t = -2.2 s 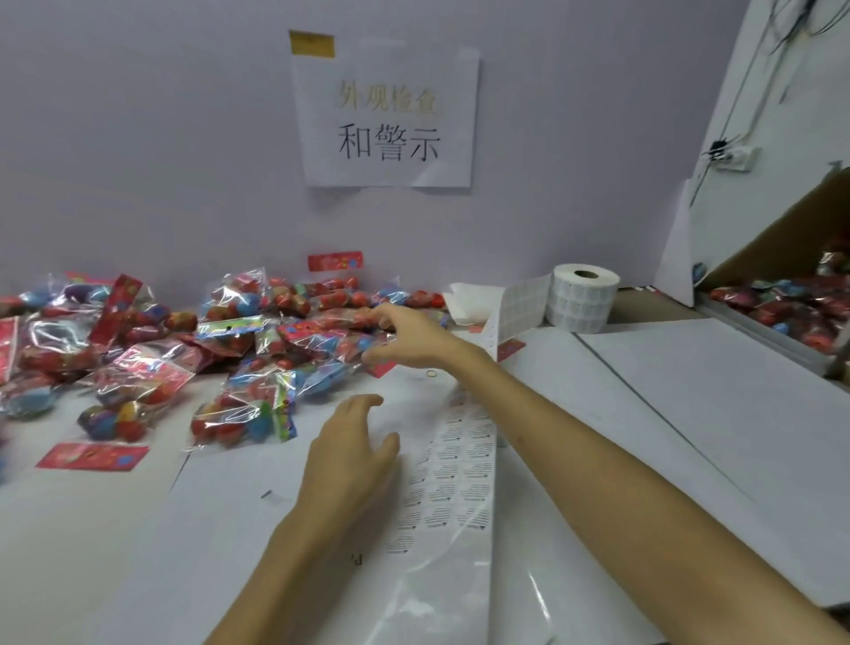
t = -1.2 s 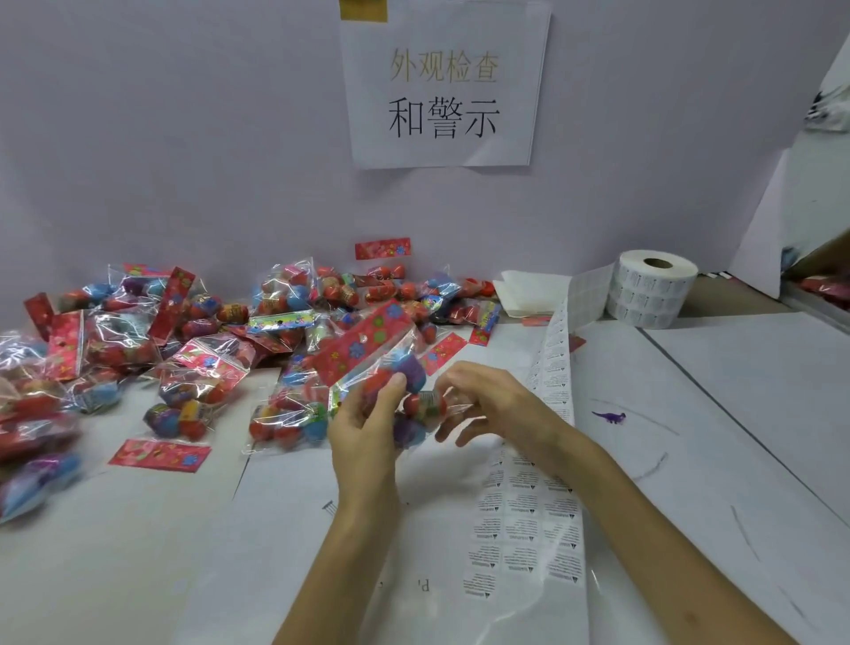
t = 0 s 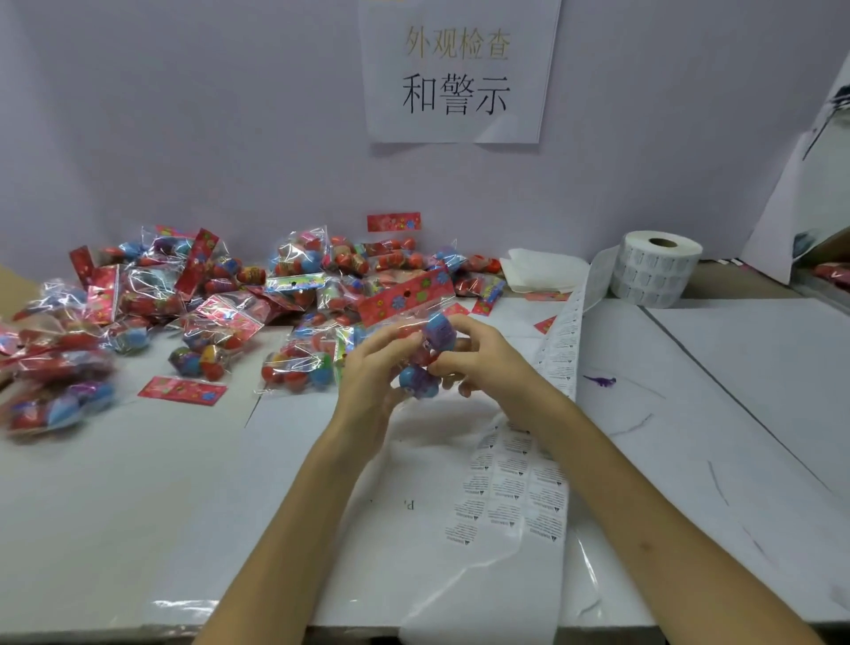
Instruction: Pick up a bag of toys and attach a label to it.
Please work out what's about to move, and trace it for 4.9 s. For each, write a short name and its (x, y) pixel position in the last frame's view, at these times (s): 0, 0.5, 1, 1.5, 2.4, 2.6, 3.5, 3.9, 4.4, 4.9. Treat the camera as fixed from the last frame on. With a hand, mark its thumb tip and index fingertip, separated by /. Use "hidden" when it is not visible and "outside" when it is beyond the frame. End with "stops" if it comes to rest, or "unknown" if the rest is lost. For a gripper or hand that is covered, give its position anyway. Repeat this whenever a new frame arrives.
clear bag of toy eggs with red header card: (420, 340) (453, 317) (460, 335) (456, 343) (428, 361) (433, 359) (399, 346) (406, 365) (395, 355) (395, 355)
long white strip of label backing paper: (521, 459) (521, 459) (521, 459) (521, 459) (521, 459) (521, 459) (521, 459) (494, 430) (494, 410) (512, 395)
left hand: (423, 338)/(433, 334) (437, 342)/(437, 340) (440, 366)/(441, 347) (428, 342)/(430, 343) (412, 335)/(415, 344) (413, 331)/(415, 335) (415, 347)/(403, 339) (407, 348)/(355, 289) (457, 354)/(435, 333) (492, 428)/(491, 439)
right hand: (432, 367)/(425, 340) (444, 322)/(440, 317) (453, 321)/(449, 320) (444, 326)/(444, 328) (442, 326)/(440, 336) (448, 324)/(447, 334) (531, 300)/(537, 279) (490, 340)/(500, 328) (484, 333)/(486, 329) (538, 287)/(539, 285)

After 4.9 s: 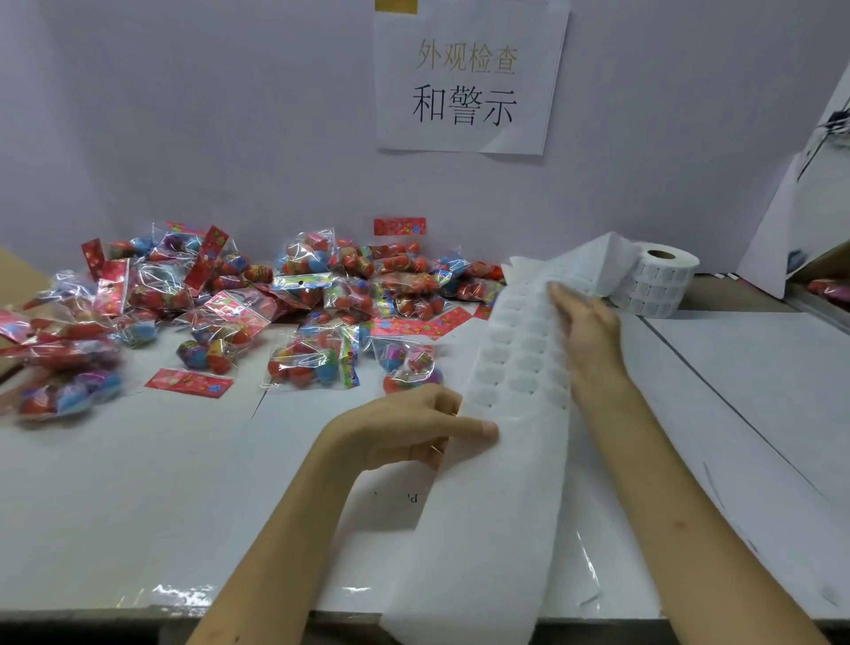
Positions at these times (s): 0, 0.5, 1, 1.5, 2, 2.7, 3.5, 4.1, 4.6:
clear bag of toy eggs with red header card: (406, 356) (406, 356) (406, 356) (406, 356) (406, 356) (406, 356) (411, 356) (402, 348) (365, 298)
long white strip of label backing paper: (515, 392) (470, 386) (468, 390) (474, 394) (474, 393) (507, 441) stops
small white warning label: hidden hidden hidden (449, 360) (468, 334) (451, 335) (446, 348) (441, 325) (441, 352)
left hand: (494, 425)/(493, 435) (469, 386)/(471, 377) (465, 384)/(465, 380) (465, 389)/(471, 378) (472, 374)/(446, 328) (458, 345)/(460, 343) (401, 351)/(401, 330) (411, 364)/(379, 321) (392, 336)/(364, 308)
right hand: (540, 291)/(542, 290) (484, 329)/(478, 320) (453, 367)/(451, 356) (460, 360)/(461, 361) (479, 331)/(475, 329) (453, 344)/(452, 323) (455, 347)/(453, 344) (461, 361)/(448, 324) (457, 376)/(442, 347)

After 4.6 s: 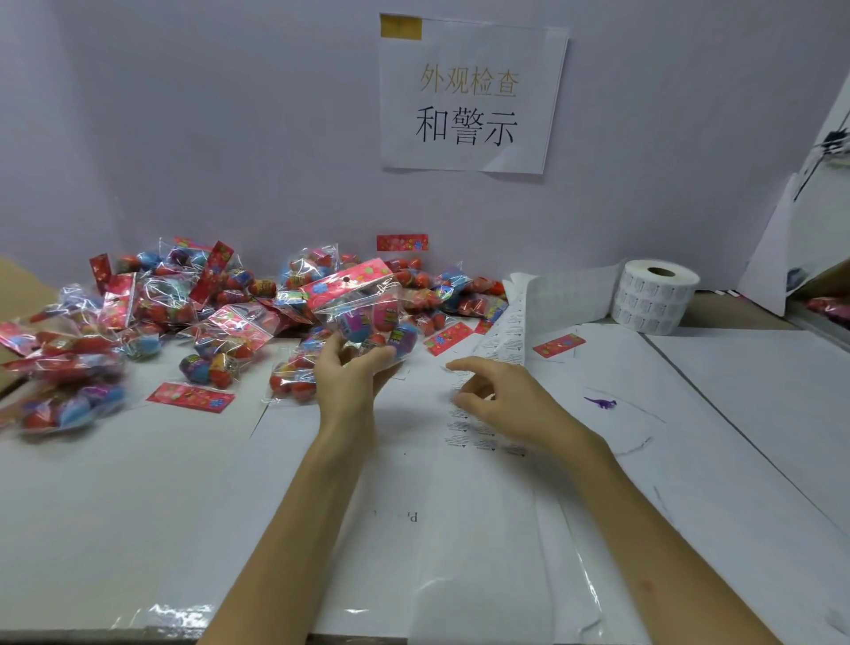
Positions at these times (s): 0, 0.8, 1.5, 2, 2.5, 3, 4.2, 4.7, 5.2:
clear bag of toy eggs with red header card: (368, 317) (359, 326) (359, 326) (362, 328) (359, 331) (365, 331) (406, 331) (398, 327) (408, 332)
small white warning label: (442, 368) (444, 316) (419, 330) (414, 332) (407, 333) (415, 339) (446, 359) (439, 353) (451, 363)
left hand: (394, 352)/(367, 324) (394, 332)/(373, 324) (392, 330)/(372, 318) (391, 329)/(369, 317) (388, 330)/(365, 324) (398, 335)/(381, 325) (437, 355)/(418, 333) (438, 347)/(414, 331) (449, 372)/(415, 333)
right hand: (458, 392)/(444, 363) (467, 348)/(446, 320) (448, 359)/(420, 335) (441, 363)/(417, 333) (421, 390)/(416, 322) (438, 395)/(453, 319) (452, 344)/(441, 355) (445, 359)/(435, 344) (458, 343)/(449, 358)

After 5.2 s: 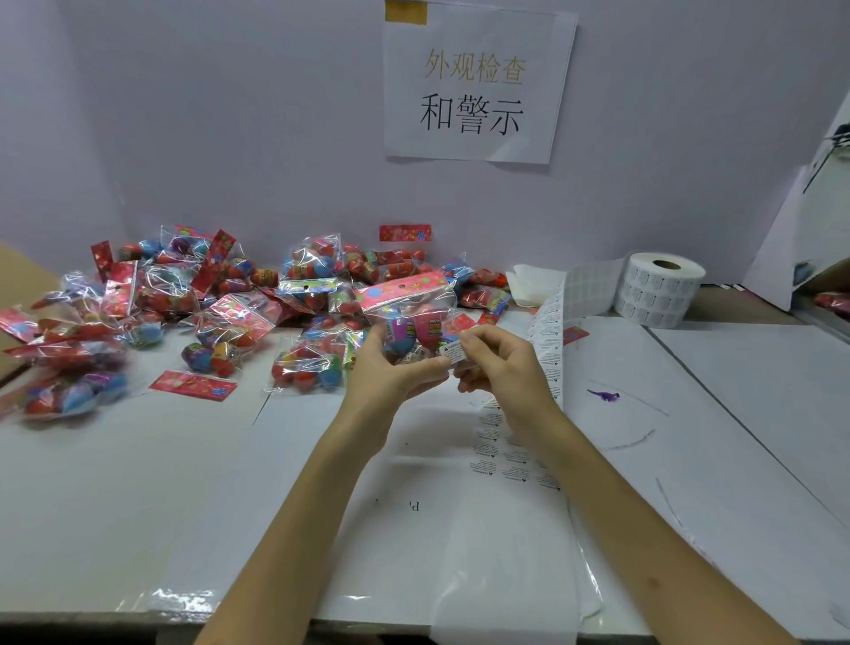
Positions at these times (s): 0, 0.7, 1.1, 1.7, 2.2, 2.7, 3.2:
clear bag of toy eggs with red header card: (412, 322) (415, 323) (418, 325) (399, 323) (403, 322) (406, 323) (434, 350)
small white warning label: (454, 354) (452, 348) (447, 349) (439, 349) (447, 350) (442, 349) (454, 400)
left hand: (452, 362)/(418, 324) (451, 372)/(421, 330) (450, 370)/(423, 326) (433, 345)/(410, 328) (436, 347)/(418, 331) (437, 345)/(425, 333) (438, 358)/(438, 352)
right hand: (461, 333)/(452, 348) (444, 346)/(451, 343) (446, 348)/(449, 350) (451, 348)/(438, 338) (434, 364)/(441, 337) (447, 341)/(444, 339) (440, 346)/(441, 343)

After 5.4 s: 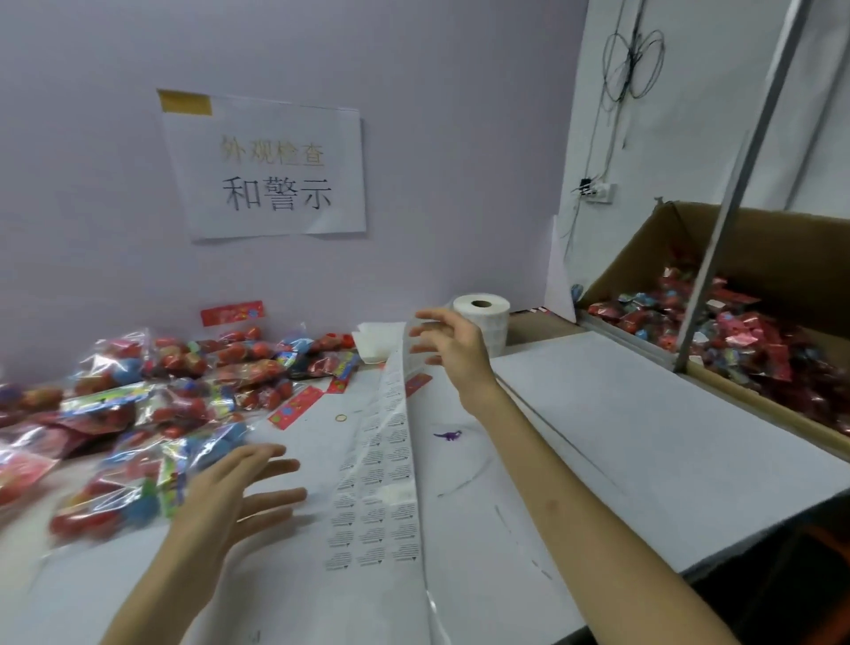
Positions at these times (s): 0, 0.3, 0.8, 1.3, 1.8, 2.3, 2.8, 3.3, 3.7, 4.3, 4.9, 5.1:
clear bag of toy eggs with blue header card: (329, 366) (329, 366) (329, 366) (306, 374) (311, 377) (252, 457) (270, 444) (269, 453) (255, 470) (264, 439) (260, 438) (267, 436)
left hand: (275, 441)/(295, 442) (262, 453)/(274, 448) (272, 459)/(281, 455) (269, 457)/(278, 453) (252, 451)/(270, 453) (210, 428)/(259, 446) (268, 439)/(275, 439) (287, 455)/(288, 439) (265, 486)/(262, 456) (262, 456)/(270, 425) (256, 457)/(239, 426) (256, 439)/(265, 422)
right hand: (434, 336)/(421, 318) (305, 397)/(301, 353) (319, 372)/(312, 363) (313, 389)/(319, 359) (342, 352)/(333, 356) (317, 405)/(316, 409) (291, 412)/(284, 424) (293, 421)/(292, 424) (274, 451)/(279, 454) (302, 407)/(292, 413) (296, 409)/(289, 420) (304, 404)/(297, 412)

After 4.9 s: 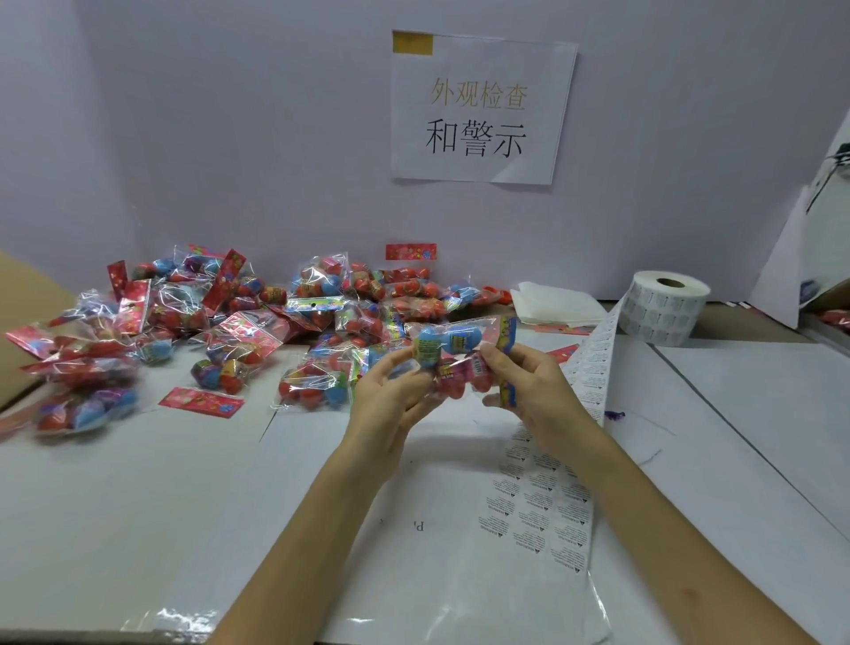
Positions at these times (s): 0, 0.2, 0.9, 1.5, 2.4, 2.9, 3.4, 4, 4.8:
clear bag of toy eggs with blue header card: (461, 359) (469, 359) (451, 372) (468, 366) (457, 369) (449, 381) (447, 374) (456, 359) (476, 376)
left hand: (437, 378)/(423, 349) (442, 362)/(448, 350) (441, 383)/(441, 365) (449, 361)/(455, 362) (443, 353)/(443, 361) (436, 353)/(433, 353) (431, 348)/(425, 355) (459, 395)/(446, 352) (468, 391)/(460, 379)
right hand: (483, 344)/(470, 354) (491, 342)/(478, 348) (461, 363)/(453, 366) (478, 355)/(476, 357) (468, 373)/(468, 367) (460, 387)/(458, 373) (460, 372)/(459, 375) (478, 346)/(459, 350) (490, 351)/(498, 369)

